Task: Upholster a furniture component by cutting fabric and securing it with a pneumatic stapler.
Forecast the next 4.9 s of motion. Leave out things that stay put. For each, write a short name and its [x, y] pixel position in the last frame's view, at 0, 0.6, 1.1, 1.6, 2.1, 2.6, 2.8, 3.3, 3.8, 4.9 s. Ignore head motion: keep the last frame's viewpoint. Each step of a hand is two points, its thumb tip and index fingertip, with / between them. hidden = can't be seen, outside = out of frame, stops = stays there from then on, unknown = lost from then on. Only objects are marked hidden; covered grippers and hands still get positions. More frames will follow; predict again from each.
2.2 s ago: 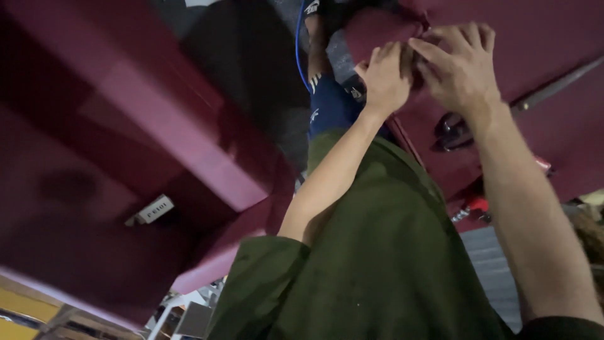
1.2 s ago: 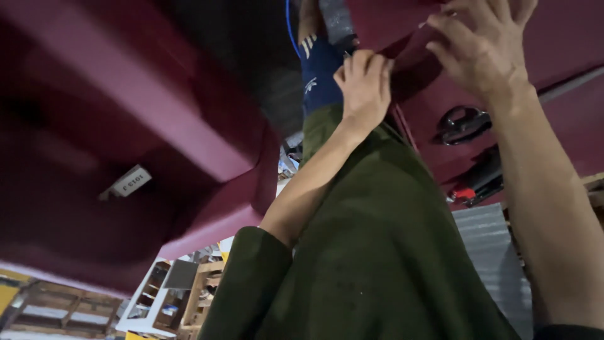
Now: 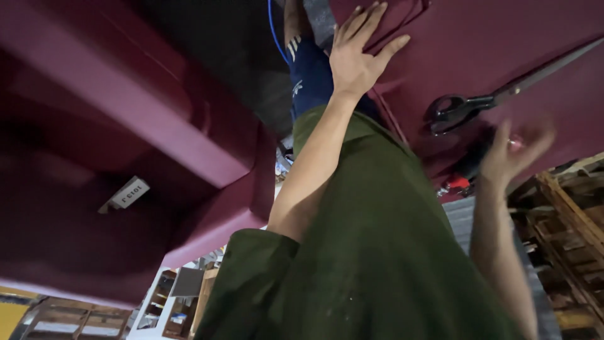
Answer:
red pneumatic stapler with blue hose: [472, 165] [493, 167] [459, 66] [446, 47] [443, 54] [424, 62] [418, 64] [392, 78] [387, 81] hidden
left hand: [405, 41]/[384, 5] [396, 32]/[383, 6] [395, 32]/[381, 4] [396, 32]/[381, 0] [392, 52]/[376, 3] [384, 52]/[371, 6] [383, 49]/[370, 3] [376, 77]/[358, 6] [372, 78]/[356, 10] unknown
right hand: [505, 118]/[546, 113] [481, 166]/[489, 160] [441, 97]/[450, 86] [432, 76]/[440, 59] [438, 82]/[441, 80] [417, 92]/[421, 85] [412, 93]/[415, 84] [396, 107]/[406, 110] [388, 109]/[393, 108] unknown

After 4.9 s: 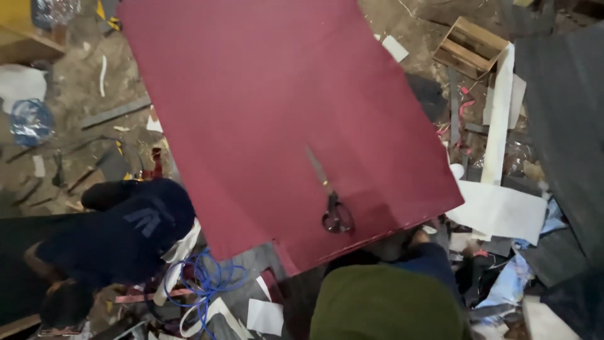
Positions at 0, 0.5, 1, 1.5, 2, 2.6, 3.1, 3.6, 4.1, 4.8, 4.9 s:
red pneumatic stapler with blue hose: hidden hidden [311, 241] [297, 48] [300, 30] [306, 29] [306, 29] [306, 29] [306, 29] outside outside

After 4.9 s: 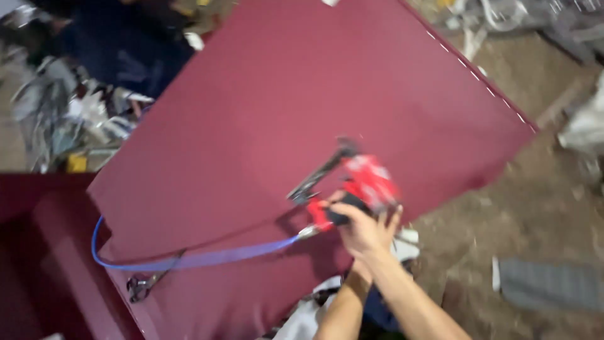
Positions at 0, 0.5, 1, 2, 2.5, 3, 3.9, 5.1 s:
red pneumatic stapler with blue hose: [349, 189] [543, 330] [419, 257] [471, 306] [478, 298] [516, 220] [545, 223] [506, 218]
left hand: [391, 229]/[399, 205] [385, 229]/[400, 202] [388, 234]/[397, 200] [238, 329]/[228, 297] [449, 124]/[449, 97] [489, 173]/[503, 145] [508, 152]/[522, 121] [482, 162]/[520, 123]
right hand: [347, 207]/[342, 203] outside/[537, 327] [420, 258]/[404, 256] [466, 300]/[454, 300] [463, 305]/[463, 289] [492, 235]/[494, 232] [515, 230]/[517, 220] [483, 230]/[478, 225]

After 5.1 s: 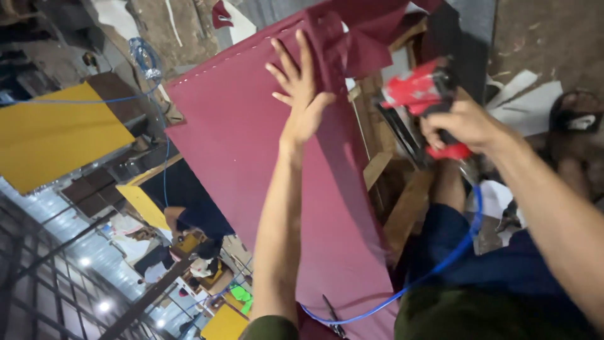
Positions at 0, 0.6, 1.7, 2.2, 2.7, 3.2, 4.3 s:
red pneumatic stapler with blue hose: [423, 104] [435, 159] [428, 165] [402, 181] [472, 222] [441, 243] [424, 234]
left hand: [333, 101]/[300, 46] [357, 158]/[328, 137] [371, 171]/[327, 150] [373, 199]/[336, 185] [365, 223]/[342, 200] [383, 240]/[355, 228] [374, 229]/[335, 214]
right hand: [430, 130]/[422, 129] [449, 163]/[417, 171] [434, 165]/[410, 178] [412, 177]/[401, 190] [479, 226]/[455, 230] [455, 240]/[432, 247] [434, 237]/[411, 245]

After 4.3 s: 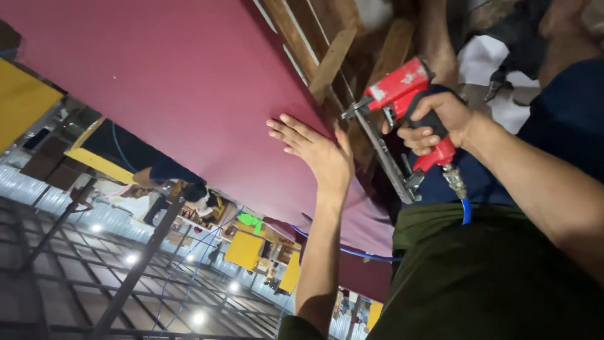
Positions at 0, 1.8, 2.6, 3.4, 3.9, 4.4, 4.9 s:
red pneumatic stapler with blue hose: [404, 113] hidden hidden hidden hidden hidden [439, 221]
left hand: [339, 126]/[281, 119] [309, 233]/[302, 225] [349, 233]/[339, 228] [392, 218]/[369, 217] [383, 216]/[365, 227] [387, 217]/[367, 213] [396, 215]/[363, 214]

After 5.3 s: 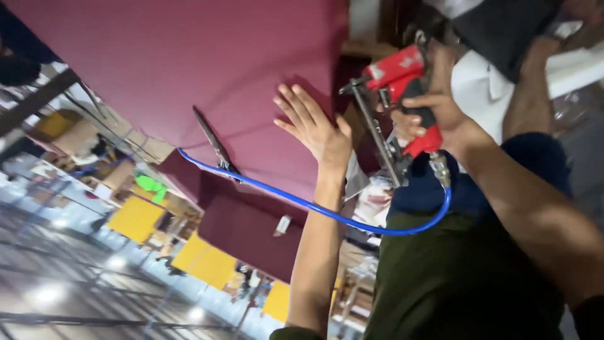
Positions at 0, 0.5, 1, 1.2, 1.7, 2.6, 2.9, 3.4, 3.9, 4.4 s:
red pneumatic stapler with blue hose: [396, 99] [378, 117] [463, 62] [421, 49] [387, 39] outside [397, 4] [460, 79] [395, 83] [388, 92]
left hand: [339, 120]/[296, 92] [333, 124]/[289, 99] [325, 26]/outside [332, 32]/outside [326, 32]/outside outside outside [326, 80]/[284, 42] [331, 107]/[289, 79] [333, 106]/[290, 77]
right hand: [409, 104]/[384, 114] [390, 119]/[372, 134] [470, 62]/[428, 75] [436, 42]/[400, 62] [399, 34]/[376, 55] outside/[388, 14] outside/[383, 19] [461, 79]/[436, 92] [404, 82]/[390, 98] [397, 82]/[382, 101]

